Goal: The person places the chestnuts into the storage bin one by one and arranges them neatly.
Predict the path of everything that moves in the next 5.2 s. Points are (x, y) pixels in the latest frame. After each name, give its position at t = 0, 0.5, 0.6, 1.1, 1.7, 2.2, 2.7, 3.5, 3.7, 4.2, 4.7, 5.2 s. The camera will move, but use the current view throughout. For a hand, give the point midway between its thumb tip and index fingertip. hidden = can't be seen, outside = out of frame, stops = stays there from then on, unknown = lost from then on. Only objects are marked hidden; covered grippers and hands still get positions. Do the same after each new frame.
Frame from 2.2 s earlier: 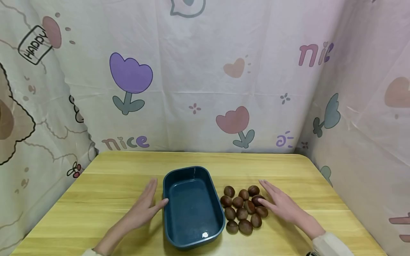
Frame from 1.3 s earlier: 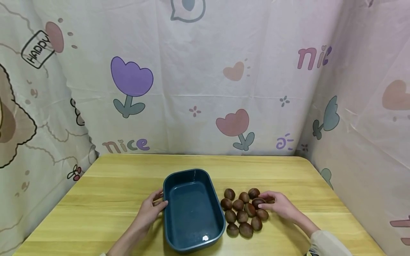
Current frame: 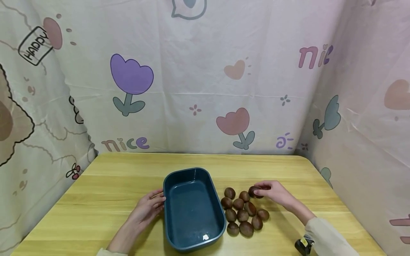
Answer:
dark brown chestnut: (256, 191) (243, 185) (240, 184) (223, 178) (209, 168) (195, 164) (179, 175) (175, 188) stops
right hand: (251, 191) (239, 185) (235, 183) (218, 178) (204, 167) (189, 163) (170, 176) (169, 188) (169, 188) (169, 186) (175, 173) (197, 162)

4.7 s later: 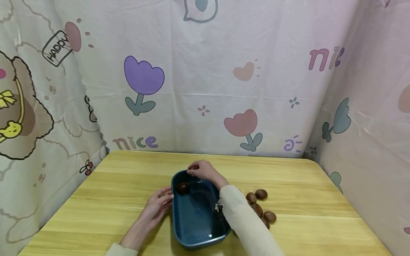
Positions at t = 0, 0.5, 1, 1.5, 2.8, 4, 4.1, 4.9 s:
dark brown chestnut: (261, 194) (261, 194) (261, 194) (261, 194) (261, 194) (253, 186) (251, 185) (236, 180)
right hand: (183, 172) (205, 162) (223, 169) (242, 183) (257, 199) (249, 191) (247, 189) (230, 185)

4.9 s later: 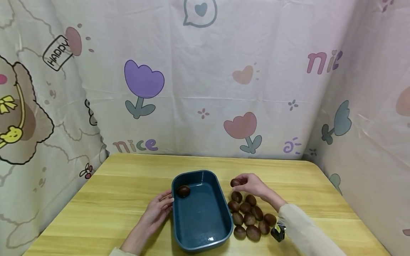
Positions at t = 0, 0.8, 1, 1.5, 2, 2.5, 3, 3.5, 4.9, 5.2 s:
dark brown chestnut: (236, 183) (207, 174) (204, 174) (197, 172) (192, 183) (195, 184) (194, 187) stops
right hand: (230, 187) (201, 180) (198, 181) (190, 178) (186, 189) (188, 189) (190, 188) (197, 168) (231, 193) (232, 197)

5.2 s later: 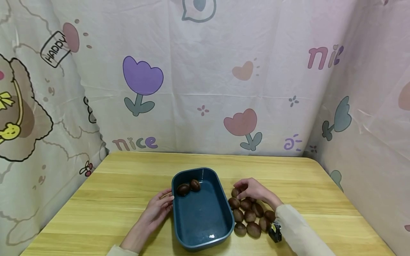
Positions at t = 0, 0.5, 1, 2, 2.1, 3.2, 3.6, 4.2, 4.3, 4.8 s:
brown chestnut: (236, 193) (237, 192) (237, 190) (224, 174) (222, 174) (198, 171) (199, 176) (200, 180) (201, 180) (205, 185)
right hand: (232, 194) (232, 197) (233, 193) (219, 175) (217, 174) (192, 176) (195, 181) (196, 185) (196, 185) (198, 170)

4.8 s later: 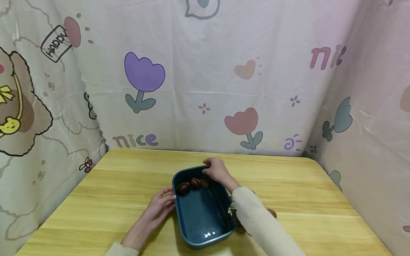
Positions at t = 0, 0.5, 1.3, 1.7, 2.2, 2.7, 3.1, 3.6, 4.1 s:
dark brown chestnut: (234, 202) (234, 202) (234, 202) (235, 200) (234, 189) (225, 170) (208, 160) (188, 169) (181, 184)
right hand: (199, 168) (219, 170) (228, 200) (228, 204) (229, 191) (221, 171) (202, 160) (182, 169) (176, 185)

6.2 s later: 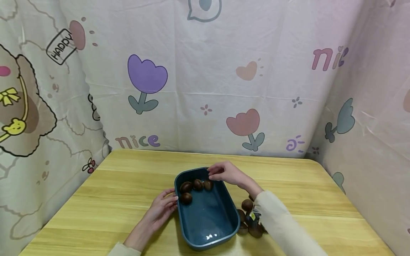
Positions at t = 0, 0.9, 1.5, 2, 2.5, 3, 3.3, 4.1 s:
brown chestnut: (255, 196) (255, 196) (255, 196) (254, 192) (244, 187) (231, 182) (221, 181) (197, 181)
right hand: (204, 175) (244, 190) (249, 198) (249, 196) (239, 189) (225, 186) (214, 185) (190, 183)

